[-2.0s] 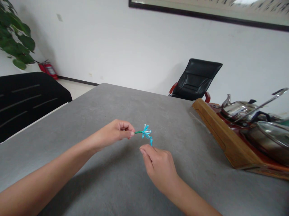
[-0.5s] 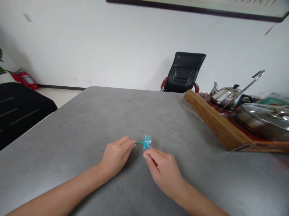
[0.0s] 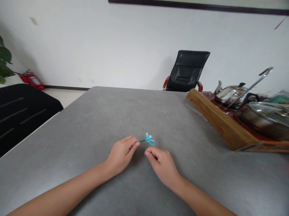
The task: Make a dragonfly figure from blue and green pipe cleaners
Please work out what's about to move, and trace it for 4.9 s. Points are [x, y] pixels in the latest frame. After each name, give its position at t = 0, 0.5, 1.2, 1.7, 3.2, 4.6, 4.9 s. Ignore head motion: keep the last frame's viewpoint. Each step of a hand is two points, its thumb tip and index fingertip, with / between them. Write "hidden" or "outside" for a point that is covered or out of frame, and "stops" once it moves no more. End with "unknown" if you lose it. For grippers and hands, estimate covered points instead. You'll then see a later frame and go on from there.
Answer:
blue and white beaded figure with green stem: [147, 140] [141, 133] [136, 128] [140, 134] [148, 161] [142, 137] [139, 133]
left hand: [139, 143]/[138, 150] [137, 136]/[136, 142] [133, 132]/[132, 137] [137, 137]/[136, 144] [139, 159]/[139, 163] [138, 141]/[136, 144] [136, 137]/[133, 142]
right hand: [148, 153]/[147, 160] [149, 155]/[148, 161] [189, 154]/[182, 146] [136, 143]/[136, 142] [143, 146]/[145, 149] [148, 153]/[146, 156] [148, 155]/[147, 159]

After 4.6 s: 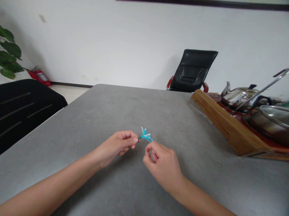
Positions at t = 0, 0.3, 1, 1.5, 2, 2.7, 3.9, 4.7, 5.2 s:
blue and white beaded figure with green stem: [144, 136] [141, 133] [141, 132] [143, 134] [145, 136] [150, 161] [145, 141] [142, 133] [143, 132]
left hand: [140, 140]/[137, 143] [137, 136]/[135, 141] [137, 135]/[134, 141] [139, 136]/[136, 142] [139, 140]/[140, 140] [141, 158]/[140, 161] [139, 142]/[135, 149] [137, 136]/[139, 137] [137, 137]/[141, 136]
right hand: [149, 153]/[147, 156] [149, 156]/[148, 159] [153, 172]/[145, 153] [145, 143]/[144, 147] [143, 146]/[145, 150] [145, 149]/[147, 149] [149, 151]/[147, 154] [148, 161]/[146, 167] [138, 154]/[137, 137]

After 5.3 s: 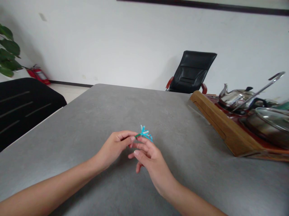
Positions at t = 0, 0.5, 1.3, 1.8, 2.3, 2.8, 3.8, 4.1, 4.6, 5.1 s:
blue and white beaded figure with green stem: [143, 134] [144, 136] [144, 136] [140, 136] [137, 136] [136, 134] [136, 130] [136, 131] [135, 136] [137, 132]
left hand: [136, 139]/[140, 138] [138, 139]/[137, 143] [138, 140]/[139, 144] [139, 139]/[138, 144] [138, 141]/[132, 145] [138, 139]/[137, 142] [134, 135]/[133, 136] [135, 134]/[134, 137] [140, 142]/[135, 142] [138, 139]/[137, 142]
right hand: [135, 151]/[136, 138] [144, 141]/[145, 145] [143, 143]/[142, 145] [141, 147]/[142, 150] [143, 146]/[146, 148] [145, 145]/[146, 150] [151, 139]/[152, 143] [152, 142]/[150, 129] [142, 143]/[143, 148] [149, 143]/[151, 149]

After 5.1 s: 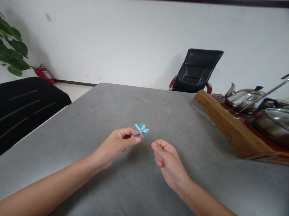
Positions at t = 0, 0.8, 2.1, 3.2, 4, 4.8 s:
blue and white beaded figure with green stem: [141, 131] [138, 125] [151, 130] [144, 122] [153, 131] [152, 127]
left hand: [142, 138]/[141, 141] [138, 132]/[138, 137] [147, 135]/[149, 140] [143, 128]/[141, 133] [149, 137]/[150, 143] [146, 134]/[145, 137]
right hand: [153, 142]/[154, 148] [165, 144]/[167, 151] [145, 139]/[146, 139] [155, 135]/[153, 141] [142, 148]/[141, 140] [152, 137]/[151, 141]

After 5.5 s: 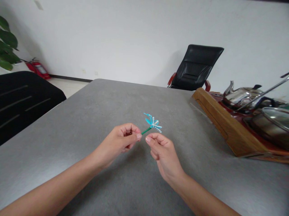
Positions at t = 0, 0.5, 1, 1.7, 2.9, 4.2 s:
blue and white beaded figure with green stem: [151, 127] [157, 140] [157, 164] [149, 158] [152, 127] [153, 157]
left hand: [143, 135]/[139, 137] [144, 141]/[142, 147] [139, 157]/[140, 164] [133, 151]/[134, 158] [136, 132]/[136, 136] [137, 148]/[139, 156]
right hand: [148, 137]/[147, 140] [144, 141]/[145, 140] [143, 146]/[143, 148] [147, 146]/[145, 151] [144, 142]/[144, 148] [152, 141]/[151, 147]

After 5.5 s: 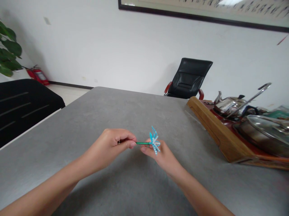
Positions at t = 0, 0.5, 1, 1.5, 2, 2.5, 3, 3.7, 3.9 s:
blue and white beaded figure with green stem: [152, 143] [152, 167] [147, 157] [145, 138] [149, 138] [154, 155] [151, 165] [147, 140] [147, 136]
left hand: [134, 142]/[135, 147] [136, 158]/[136, 166] [132, 150]/[134, 157] [131, 138]/[133, 140] [132, 139]/[133, 143] [136, 148]/[138, 155] [136, 157]/[136, 165] [132, 140]/[134, 144] [131, 137]/[132, 141]
right hand: [141, 148]/[144, 153] [145, 142]/[146, 146] [148, 146]/[147, 151] [144, 158]/[141, 164] [140, 152]/[140, 158] [144, 144]/[146, 149] [149, 140]/[150, 145] [145, 159]/[144, 165] [143, 159]/[141, 166]

